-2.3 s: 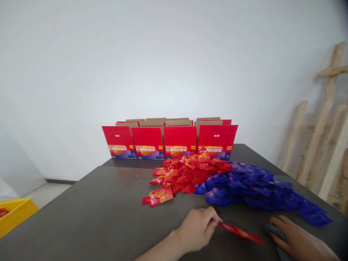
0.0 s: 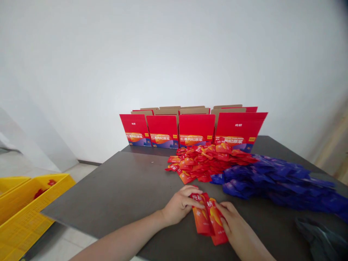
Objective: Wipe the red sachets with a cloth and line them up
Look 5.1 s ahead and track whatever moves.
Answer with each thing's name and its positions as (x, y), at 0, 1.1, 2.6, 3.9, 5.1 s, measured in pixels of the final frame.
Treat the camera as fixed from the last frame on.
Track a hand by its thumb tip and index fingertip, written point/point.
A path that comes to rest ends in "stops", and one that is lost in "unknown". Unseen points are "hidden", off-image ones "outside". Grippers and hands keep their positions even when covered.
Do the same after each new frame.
red sachet: (216, 220) (208, 217) hidden hidden hidden
red sachet: (201, 215) (191, 206) (183, 209) hidden hidden
red sachet: hidden hidden (232, 209) (227, 215) (227, 215)
red sachet: hidden hidden (207, 216) (196, 212) (202, 213)
left hand: (199, 204)/(206, 210) (213, 239)/(208, 203) (210, 237)/(209, 208) (196, 219)/(196, 196) (193, 221)/(194, 199)
right hand: (224, 218)/(212, 208) (217, 218)/(204, 205) (228, 231)/(215, 218) (206, 245)/(192, 225) (194, 230)/(204, 205)

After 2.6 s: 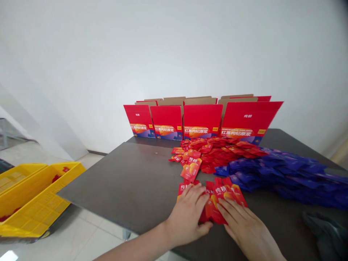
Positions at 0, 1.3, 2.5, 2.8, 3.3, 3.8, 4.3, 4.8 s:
red sachet: (185, 197) hidden hidden (181, 197) (178, 197) (177, 197) (178, 195) (172, 193)
red sachet: (237, 199) (232, 203) (232, 203) (232, 203) (226, 204) (211, 201) (216, 199) (217, 197)
red sachet: (209, 204) (198, 200) (204, 202) (206, 204) (210, 208) (205, 205) (196, 203) (195, 201)
left hand: (211, 224)/(211, 197) (197, 206)/(199, 186) (195, 208)/(196, 188) (202, 209)/(204, 189) (214, 223)/(210, 194) (209, 220)/(206, 192) (198, 218)/(201, 191) (188, 219)/(191, 190)
right hand: (229, 219)/(217, 206) (207, 230)/(194, 212) (196, 217)/(206, 195) (207, 229)/(209, 203) (230, 227)/(220, 204) (215, 214)/(215, 200) (206, 229)/(202, 204) (204, 221)/(203, 198)

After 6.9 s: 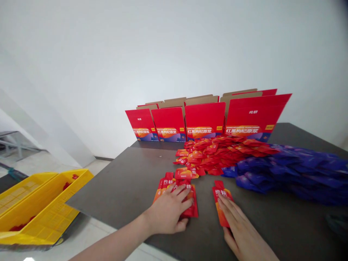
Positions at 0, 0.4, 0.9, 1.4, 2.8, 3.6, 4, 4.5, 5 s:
red sachet: (224, 204) (206, 200) (199, 203) (196, 203) (186, 198) (179, 192) hidden hidden hidden
red sachet: (188, 200) (184, 199) (179, 192) (177, 191) (170, 192) stops
red sachet: (186, 173) (186, 173) (186, 173) (186, 173) (226, 204) (189, 195) (182, 197) (174, 196) (174, 196)
red sachet: hidden hidden hidden hidden (196, 169) (196, 169) (197, 170) (204, 192) (188, 198)
left hand: (189, 222)/(195, 202) (185, 216)/(189, 196) (199, 217)/(201, 191) (197, 216)/(203, 200) (215, 230)/(218, 223) (199, 211)/(198, 195) (186, 195)/(190, 186) (202, 191)/(206, 187) (186, 202)/(193, 194)
right hand: (230, 227)/(218, 201) (207, 218)/(200, 197) (209, 216)/(200, 191) (229, 212)/(220, 192) unknown

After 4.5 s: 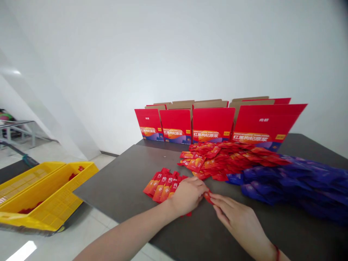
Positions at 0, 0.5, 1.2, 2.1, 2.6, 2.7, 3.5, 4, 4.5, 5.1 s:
red sachet: (207, 196) (190, 200) (189, 201) (188, 192) hidden hidden hidden hidden hidden hidden
red sachet: hidden (193, 165) (195, 165) (199, 197) (191, 193) (192, 197) (196, 193) (190, 191) (183, 189) (183, 189)
red sachet: hidden hidden hidden (194, 170) (194, 170) (194, 170) (220, 189) (208, 196) (207, 188) (196, 198)
red sachet: hidden hidden hidden hidden (207, 167) (212, 169) (228, 192) (214, 195) (226, 193) (223, 192)
left hand: (205, 195)/(209, 191) (188, 204)/(195, 197) (194, 169)/(195, 164) (204, 223)/(209, 212) (195, 208)/(197, 205) (192, 193)/(194, 191) (201, 211)/(202, 198) (194, 210)/(194, 202) (213, 206)/(218, 194) (198, 223)/(202, 205)
right hand: (217, 206)/(209, 199) (209, 219)/(194, 207) (207, 224)/(193, 209) (219, 187)/(208, 179) (214, 174)/(210, 172) (218, 180)/(213, 179) (232, 206)/(226, 192) (215, 213)/(209, 195) (238, 205)/(227, 196) (238, 206)/(228, 195)

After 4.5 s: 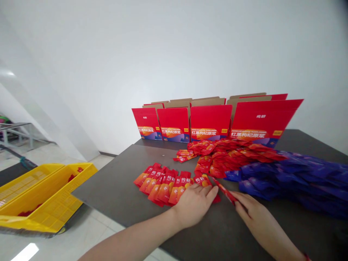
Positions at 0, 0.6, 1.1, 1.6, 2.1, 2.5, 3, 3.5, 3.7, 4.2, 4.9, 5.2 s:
red sachet: (203, 186) (193, 196) (188, 188) hidden hidden hidden hidden hidden hidden hidden hidden hidden
red sachet: (224, 190) (221, 189) (211, 214) (196, 190) (190, 194) (191, 193) (191, 193) (191, 193) hidden hidden hidden hidden
red sachet: (184, 156) (184, 156) (184, 156) (184, 156) (187, 155) (190, 158) (213, 193) (193, 190) (190, 184) (182, 184) stops
red sachet: hidden hidden hidden hidden (204, 164) (204, 164) (204, 164) (204, 164) (204, 164) (206, 165) (193, 187) (190, 186)
left hand: (212, 203)/(216, 191) (197, 220)/(200, 203) (211, 208)/(210, 194) (203, 197)/(204, 185) (183, 160)/(185, 152) (190, 161)/(188, 155) (216, 215)/(212, 201) (204, 222)/(201, 206) (202, 195)/(198, 194) (203, 167)/(203, 167) (199, 209)/(200, 205) (191, 201)/(195, 198)
right hand: (236, 201)/(225, 193) (236, 202)/(226, 192) (222, 229)/(208, 216) (196, 212)/(194, 202) (186, 223)/(189, 197) (224, 211)/(218, 193) (211, 190)/(206, 179) (209, 192)/(201, 185) (219, 200)/(210, 195) (224, 198)/(214, 191) (199, 177)/(198, 167) (200, 183)/(199, 174)

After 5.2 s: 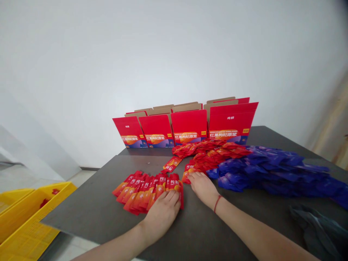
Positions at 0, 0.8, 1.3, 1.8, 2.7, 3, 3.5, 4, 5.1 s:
red sachet: (190, 174) (187, 191) stops
red sachet: (172, 165) (175, 162) (187, 187) (193, 188) (189, 188) (190, 190) (189, 187) (191, 184) (193, 185)
red sachet: hidden (199, 171) (199, 171) (199, 171) (197, 169) (199, 182) (199, 188) (198, 185) (201, 183)
red sachet: hidden hidden hidden hidden hidden hidden (183, 151) (181, 150) (211, 176)
left hand: (176, 206)/(180, 202) (175, 171)/(172, 165) (177, 175)/(186, 174) (191, 193)/(195, 181) (196, 199)/(193, 182) (190, 195)/(192, 181) (207, 218)/(202, 197) (199, 214)/(207, 199) (199, 215)/(210, 198)
right hand: (185, 186)/(184, 178) (192, 208)/(181, 198) (199, 193)/(194, 176) (197, 203)/(193, 182) (191, 181)/(191, 172) (198, 193)/(197, 187) (196, 181)/(194, 175) (178, 157)/(178, 150) (207, 195)/(203, 190)

